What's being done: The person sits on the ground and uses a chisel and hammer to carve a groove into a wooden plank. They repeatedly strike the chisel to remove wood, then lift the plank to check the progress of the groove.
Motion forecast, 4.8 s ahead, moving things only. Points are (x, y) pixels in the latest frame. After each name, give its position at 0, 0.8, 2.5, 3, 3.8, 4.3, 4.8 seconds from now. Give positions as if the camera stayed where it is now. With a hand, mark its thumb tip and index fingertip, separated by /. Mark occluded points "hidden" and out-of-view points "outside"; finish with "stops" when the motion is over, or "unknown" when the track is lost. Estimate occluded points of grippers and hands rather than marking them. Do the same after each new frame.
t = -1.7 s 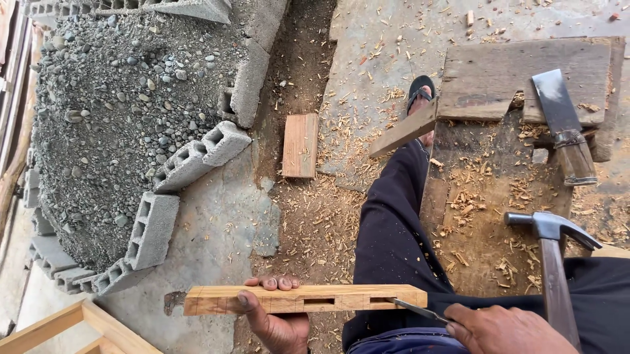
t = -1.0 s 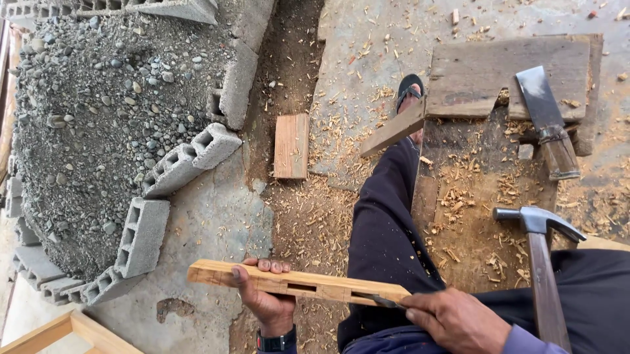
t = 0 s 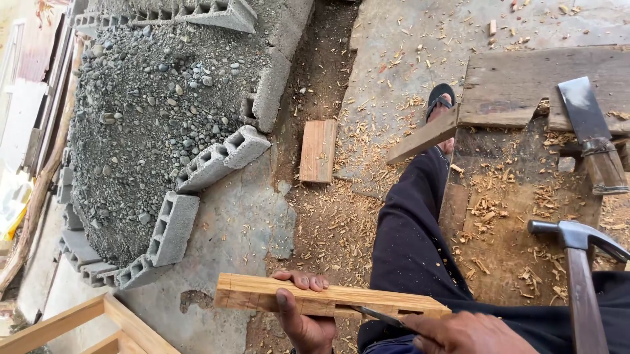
wooden plank with two slots: (333, 299) (332, 290) (338, 294) (346, 293) (333, 285) stops
narrow chisel with red handle: (399, 324) (391, 314) (382, 330) (411, 323) (378, 312) stops
left hand: (282, 295)/(286, 277) (265, 276)/(287, 265) (287, 283)/(294, 262) (317, 281)/(305, 264) (271, 267)/(289, 256) (273, 266)/(288, 254) (289, 269)/(295, 253)
right hand: (420, 343)/(407, 319) (414, 332)/(406, 315) (412, 347)/(398, 328) (441, 348)/(426, 328) (391, 331)/(375, 308) (408, 341)/(394, 313) (420, 347)/(392, 306)

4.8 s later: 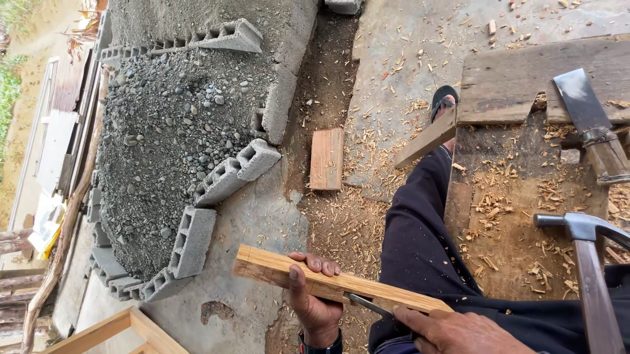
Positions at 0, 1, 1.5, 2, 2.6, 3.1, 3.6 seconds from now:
wooden plank with two slots: (341, 286) (351, 282) (353, 286) (353, 285) (357, 266) (376, 283) (358, 282)
narrow chisel with red handle: (388, 314) (410, 330) (392, 324) (388, 321) (398, 304) (426, 321) (412, 322)
left hand: (294, 270)/(300, 256) (311, 262)/(310, 250) (296, 264)/(304, 257) (305, 263)/(308, 253) (341, 245)/(330, 234) (366, 263)/(343, 251) (312, 262)/(311, 253)
right hand: (426, 345)/(398, 307) (430, 336)/(421, 337) (421, 352)/(402, 320) outside/(389, 302) (415, 338)/(390, 299) (454, 341)/(441, 321) (428, 331)/(421, 339)

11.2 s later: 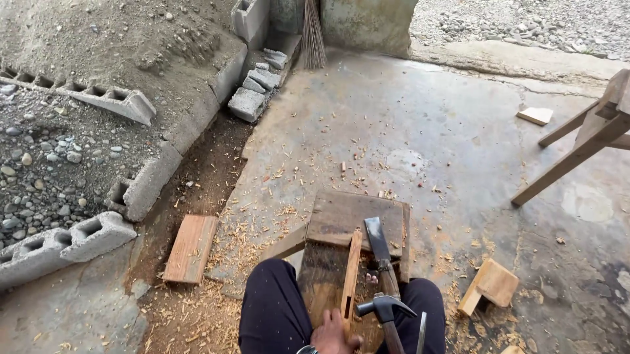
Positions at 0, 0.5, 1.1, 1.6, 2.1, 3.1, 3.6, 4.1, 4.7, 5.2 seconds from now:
wooden plank with two slots: (349, 290) (363, 295) stops
narrow chisel with red handle: hidden (406, 320) (366, 300) (374, 318) stops
claw hammer: (389, 325) (390, 299) (433, 326) (432, 323) (437, 315) stops
wide chisel with wooden handle: (382, 259) (382, 259) (382, 259) (377, 257) (394, 217) (342, 241) (343, 240) (347, 241) (350, 239) (353, 238)
left hand: (358, 340)/(336, 316) (382, 347)/(379, 339) (364, 337)/(345, 295) (385, 290)/(383, 286) (406, 234)/(396, 209) (357, 241)/(349, 236) (355, 242)/(348, 237) (359, 244)/(351, 238) (361, 242)/(354, 237) (364, 240)/(357, 235)

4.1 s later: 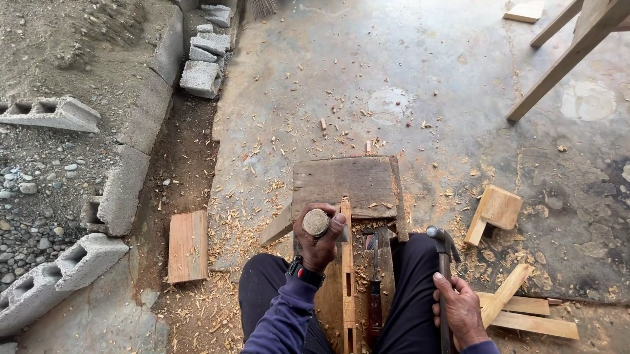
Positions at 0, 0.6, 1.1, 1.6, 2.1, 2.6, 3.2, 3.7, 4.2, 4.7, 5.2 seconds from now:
claw hammer: (444, 262) (444, 261) (444, 262) (443, 262) (445, 259) (408, 214) (402, 210) (400, 201) (395, 224) (398, 229) (400, 232)
wide chisel with wooden handle: (320, 224) (322, 221) (326, 218) (329, 211) (343, 212) (354, 208) (352, 215) (355, 214) (347, 200) stops
left hand: (341, 216)/(333, 211) (343, 213)/(335, 210) (347, 210)/(338, 205) (350, 205)/(341, 199) (364, 204)/(356, 201) (377, 212)/(367, 198) (377, 212)/(370, 198) (378, 212)/(372, 205) (370, 204)/(366, 196) (368, 208)/(361, 198) (372, 209)/(363, 200)
right hand: (435, 275)/(438, 284) (435, 274)/(438, 284) (435, 275)/(439, 285) (435, 275)/(439, 285) (437, 274)/(436, 278) (414, 254)/(421, 211) (416, 248)/(417, 205) (415, 241)/(414, 196) (405, 254)/(405, 215) (408, 263)/(410, 227) (410, 268)/(410, 229)

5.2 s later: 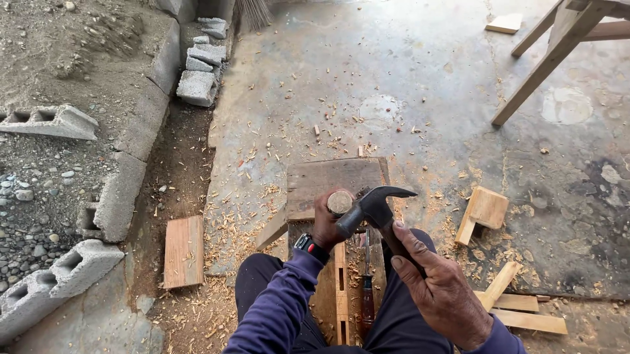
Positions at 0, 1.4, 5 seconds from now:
claw hammer: (388, 229) (439, 288) (463, 269)
wide chisel with wooden handle: (341, 204) (313, 166) (384, 228)
left hand: (362, 210)/(353, 201) (333, 153)/(318, 150) (401, 233)/(391, 213)
right hand: (397, 263)/(397, 226) (439, 307)/(447, 284) (472, 285)/(475, 267)

